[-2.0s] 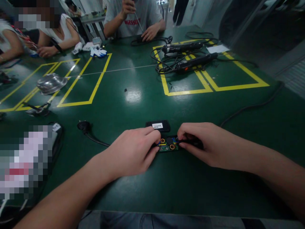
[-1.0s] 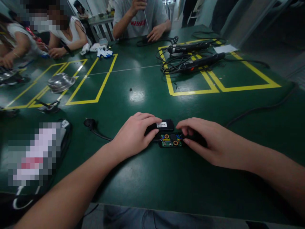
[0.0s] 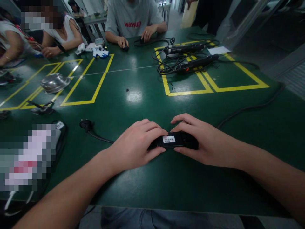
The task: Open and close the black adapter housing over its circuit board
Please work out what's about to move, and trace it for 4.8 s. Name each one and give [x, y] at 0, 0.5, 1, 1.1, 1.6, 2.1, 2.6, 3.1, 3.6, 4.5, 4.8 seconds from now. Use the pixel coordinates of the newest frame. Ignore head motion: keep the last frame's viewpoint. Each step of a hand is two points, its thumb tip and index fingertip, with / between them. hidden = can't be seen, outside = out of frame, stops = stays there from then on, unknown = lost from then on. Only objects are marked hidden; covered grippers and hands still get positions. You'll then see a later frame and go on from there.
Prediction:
black adapter cover with white label: [169, 139] [170, 139] [160, 126] [160, 126] [159, 126] [159, 126] [161, 133] [158, 132] [148, 124] [163, 133] [164, 134]
black corded adapter base with circuit board: [170, 143] [170, 144] [169, 141] [169, 141] [168, 141] [169, 141] [171, 147] [170, 145] [164, 140] stops
left hand: [163, 148]/[167, 139] [165, 149]/[175, 128] [154, 132]/[154, 131] [156, 136]/[154, 135] [153, 142]/[155, 144] [155, 131]/[162, 124] [159, 135]/[163, 127] [155, 137]/[164, 127] [146, 130]/[153, 114] [160, 141]/[167, 135] [159, 140]/[166, 128]
right hand: [176, 148]/[171, 139] [175, 148]/[170, 137] [181, 142]/[181, 140] [181, 142]/[182, 142] [183, 140]/[184, 143] [186, 137]/[178, 130] [186, 141]/[168, 123] [180, 151]/[168, 125] [170, 147]/[173, 135] [163, 144]/[163, 123] [163, 140]/[167, 132]

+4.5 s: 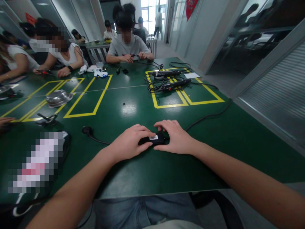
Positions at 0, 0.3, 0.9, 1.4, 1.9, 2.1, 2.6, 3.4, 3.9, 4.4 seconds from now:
black adapter cover with white label: [154, 137] [154, 138] [154, 135] [151, 134] [151, 133] [151, 133] [152, 133] [153, 135] [152, 133] [143, 128]
black corded adapter base with circuit board: [155, 141] [155, 141] [154, 137] [152, 136] [152, 136] [151, 135] [152, 135] [154, 138] [156, 136] [153, 138]
left hand: [151, 143]/[157, 139] [150, 143]/[156, 133] [153, 141]/[151, 130] [149, 140]/[145, 134] [149, 141]/[144, 135] [149, 140]/[144, 134] [150, 140]/[152, 130] [151, 141]/[155, 132] [150, 137]/[155, 131] [141, 133]/[142, 134]
right hand: [155, 147]/[154, 130] [154, 144]/[157, 137] [156, 140]/[157, 135] [153, 139]/[153, 132] [152, 139]/[152, 132] [152, 138]/[152, 131] [152, 138]/[152, 131] [153, 140]/[154, 134] [155, 142]/[153, 127] [161, 137]/[161, 136]

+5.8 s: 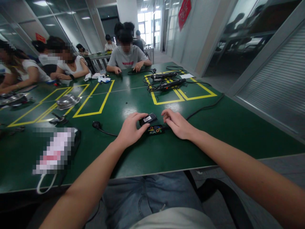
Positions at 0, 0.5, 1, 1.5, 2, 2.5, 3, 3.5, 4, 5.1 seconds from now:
black adapter cover with white label: [148, 119] [155, 129] [149, 119] [146, 121] [146, 121] [147, 121] [149, 119] [156, 129] [155, 129] [149, 124]
left hand: [147, 125]/[148, 118] [154, 134]/[157, 127] [146, 124]/[147, 120] [145, 132]/[145, 131] [146, 131]/[144, 133] [143, 124]/[144, 123] [146, 125]/[147, 119] [153, 135]/[156, 127] [152, 135]/[155, 127] [145, 128]/[144, 128]
right hand: [165, 120]/[161, 118] [161, 124]/[161, 125] [164, 122]/[161, 121] [162, 130]/[164, 129] [162, 128]/[163, 128] [163, 126]/[165, 126] [163, 123]/[159, 119] [159, 125]/[159, 125] [161, 120]/[159, 124] [162, 130]/[164, 129]

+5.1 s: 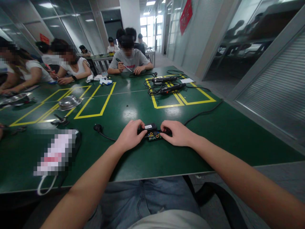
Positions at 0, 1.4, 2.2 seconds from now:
left hand: [144, 131]/[144, 131] [142, 138]/[142, 142] [145, 128]/[147, 126]
right hand: [161, 134]/[163, 133] [166, 133]/[171, 137] [164, 132]/[165, 123]

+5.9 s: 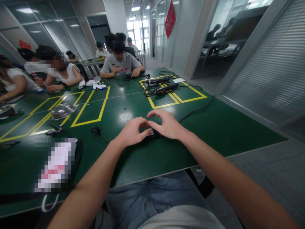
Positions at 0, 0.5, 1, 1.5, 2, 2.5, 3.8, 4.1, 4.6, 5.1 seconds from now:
black adapter cover with white label: [152, 133] [151, 135] [151, 132] [146, 128] [147, 128] [147, 128] [151, 129] [152, 135] [152, 133] [147, 127]
left hand: [151, 129]/[148, 129] [155, 140]/[152, 133] [153, 137]/[148, 133] [147, 128]/[143, 126] [149, 138]/[140, 139] [141, 133]/[138, 140] [146, 134]/[148, 127] [148, 140]/[152, 133] [148, 136]/[151, 130] [144, 130]/[143, 132]
right hand: [150, 122]/[147, 119] [152, 128]/[149, 130] [153, 127]/[153, 131] [155, 128]/[156, 131] [153, 128]/[157, 133] [155, 126]/[157, 131] [159, 122]/[158, 125] [154, 125]/[157, 127] [156, 123]/[158, 128] [155, 126]/[159, 132]

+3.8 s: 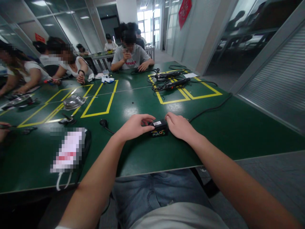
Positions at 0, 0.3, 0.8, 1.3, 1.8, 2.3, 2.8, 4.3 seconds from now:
black adapter cover with white label: [158, 124] [159, 130] [159, 128] [153, 122] [153, 122] [153, 122] [154, 121] [159, 130]
left hand: [152, 129]/[155, 122] [154, 135]/[158, 128] [154, 131]/[158, 125] [150, 125]/[149, 127] [149, 129]/[147, 136] [150, 129]/[148, 136] [152, 126]/[153, 120] [158, 135]/[160, 129]
right hand: [167, 117]/[165, 121] [161, 120]/[164, 123] [164, 118]/[165, 123] [162, 122]/[165, 128] [162, 123]/[168, 129] [163, 122]/[167, 129] [165, 121]/[165, 126] [161, 122]/[165, 125]

